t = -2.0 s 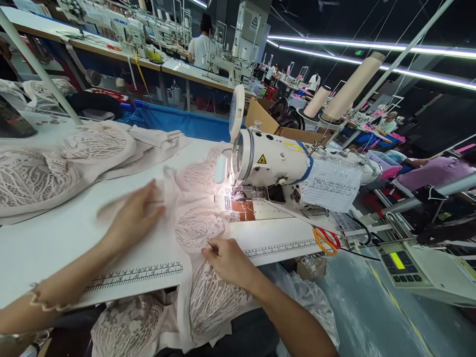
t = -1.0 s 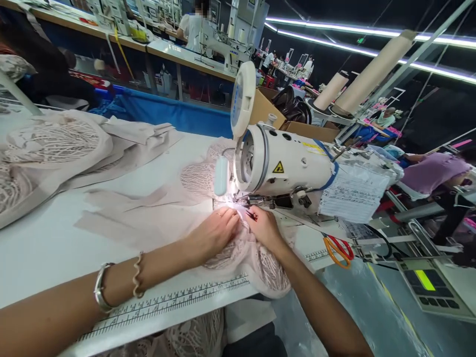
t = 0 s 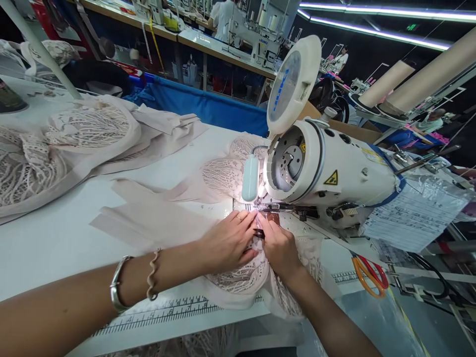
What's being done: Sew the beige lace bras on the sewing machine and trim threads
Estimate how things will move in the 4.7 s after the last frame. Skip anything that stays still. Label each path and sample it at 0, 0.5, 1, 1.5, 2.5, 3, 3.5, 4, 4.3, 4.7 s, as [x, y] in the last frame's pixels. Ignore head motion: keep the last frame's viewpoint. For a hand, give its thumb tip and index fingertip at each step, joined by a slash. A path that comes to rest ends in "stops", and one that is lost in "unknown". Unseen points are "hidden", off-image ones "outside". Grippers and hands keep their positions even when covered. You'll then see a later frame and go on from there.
beige lace bra: [264, 270] [264, 270] [266, 267] [263, 259] [254, 255] [256, 248] [257, 243] [260, 238] [261, 243] [262, 242]
thread snips with black blades: [260, 234] [260, 232] [261, 229] [264, 229] [277, 256] [270, 235] [273, 233] [274, 230] [285, 238] [280, 247]
left hand: [257, 251]/[255, 227] [259, 249]/[258, 220] [258, 246]/[256, 215] [243, 234]/[253, 237] [251, 238]/[253, 243] [254, 241]/[246, 244] [255, 248]/[245, 235] [256, 244]/[252, 226] [256, 247]/[251, 230] [258, 248]/[253, 228]
right hand: [268, 227]/[256, 213] [266, 227]/[256, 212] [268, 228]/[255, 212] [270, 230]/[255, 214] [279, 247]/[274, 251] [279, 235]/[257, 212] [279, 230]/[256, 216] [281, 225]/[257, 214] [281, 236]/[272, 225] [285, 234]/[262, 231]

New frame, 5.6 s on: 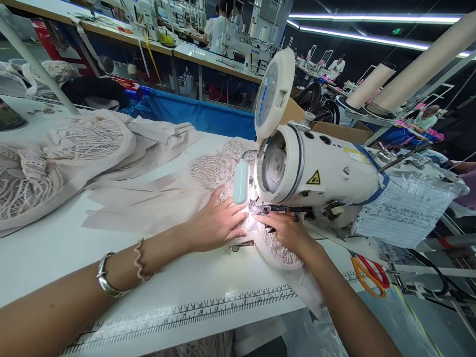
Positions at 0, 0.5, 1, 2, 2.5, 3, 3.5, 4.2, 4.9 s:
beige lace bra: [217, 167] [211, 169] [121, 136] hidden hidden hidden hidden hidden hidden
thread snips with black blades: [271, 230] [276, 258] [194, 239] [200, 335] outside outside outside outside outside
left hand: [247, 230]/[244, 222] [215, 150]/[203, 143] [36, 67]/[103, 69] unknown
right hand: [277, 224]/[253, 218] [275, 248]/[263, 242] [197, 205]/[188, 237] outside outside outside outside outside outside

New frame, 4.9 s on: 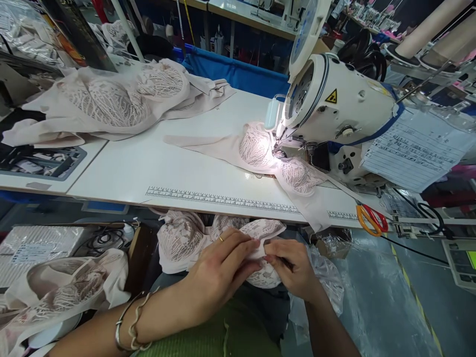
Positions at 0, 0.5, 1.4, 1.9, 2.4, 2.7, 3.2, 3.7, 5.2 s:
beige lace bra: [253, 253] [246, 258] [229, 242] [231, 241] [237, 240] [229, 244] [253, 250] stops
thread snips with black blades: [286, 264] [278, 262] [308, 248] [305, 244] [305, 240] [323, 244] [287, 251] [291, 243] [287, 237]
left hand: [255, 260]/[261, 244] [244, 242]/[243, 245] [215, 215]/[211, 217] [216, 215]/[213, 217] [216, 220]/[212, 221] [220, 225]/[216, 226] [260, 239]/[255, 249] [258, 238]/[254, 248] [271, 240]/[266, 248]
right hand: [265, 251]/[267, 268] [264, 250]/[262, 259] [285, 241]/[295, 253] [285, 235]/[296, 246] [287, 229]/[284, 233] [300, 239]/[305, 248] [267, 248]/[272, 238] [271, 239]/[268, 241] [266, 237]/[274, 237]

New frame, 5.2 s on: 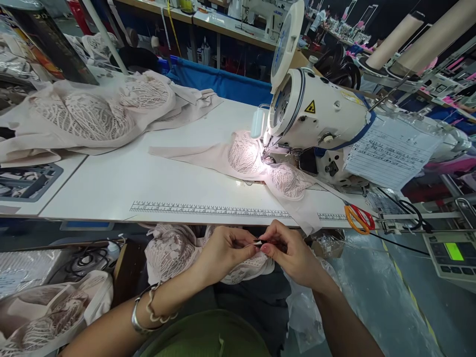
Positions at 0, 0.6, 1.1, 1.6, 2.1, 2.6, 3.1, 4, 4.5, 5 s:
beige lace bra: [245, 261] [239, 259] [278, 296] [191, 255] [200, 236] hidden hidden hidden hidden hidden
thread snips with black blades: [278, 245] [273, 255] [344, 317] [249, 254] [282, 214] [287, 171] [276, 178] [278, 175] [275, 179] [273, 180]
left hand: [263, 249]/[259, 257] [258, 237]/[258, 241] [265, 302]/[278, 278] [184, 251]/[183, 262] [246, 197]/[255, 195] [251, 175]/[251, 180] [245, 166]/[257, 168] [263, 184]/[261, 171] [254, 175]/[261, 168] [247, 155]/[253, 164]
right hand: [258, 247]/[266, 245] [259, 256]/[260, 252] outside/[301, 310] [245, 255]/[252, 256] [275, 202]/[273, 203] [285, 171]/[281, 169] [278, 175]/[263, 167] [279, 175]/[269, 170] [282, 176]/[264, 168] [281, 178]/[264, 168]

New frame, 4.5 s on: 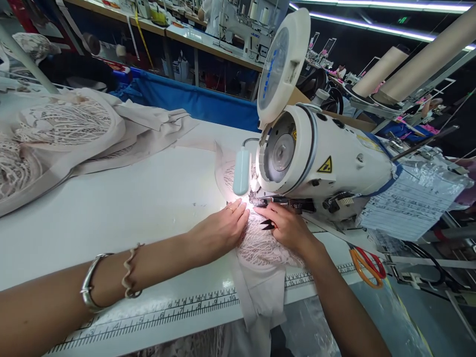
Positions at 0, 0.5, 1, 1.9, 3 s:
beige lace bra: [249, 213] [243, 216] [241, 216] [231, 208] [232, 206]
left hand: [242, 227]/[250, 213] [231, 202]/[239, 210] [242, 226]/[246, 231] [236, 215]/[244, 223] [241, 213]/[235, 225]
right hand: [277, 220]/[254, 210] [276, 223]/[253, 209] [274, 221]/[257, 219] [269, 219]/[252, 218] [265, 219]/[253, 225]

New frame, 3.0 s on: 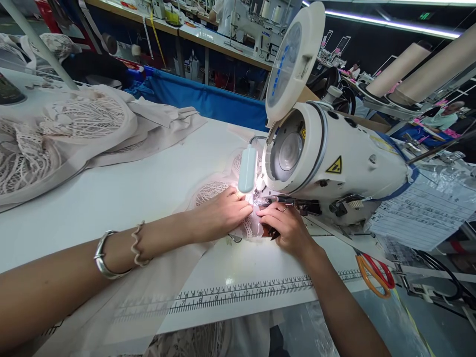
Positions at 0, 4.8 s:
beige lace bra: [237, 203] [226, 165]
beige lace bra: [46, 137] [221, 261]
thread snips with black blades: [273, 233] [240, 256]
left hand: [245, 211]/[238, 223] [224, 274]/[232, 276]
right hand: [269, 219]/[257, 224] [222, 253]/[227, 249]

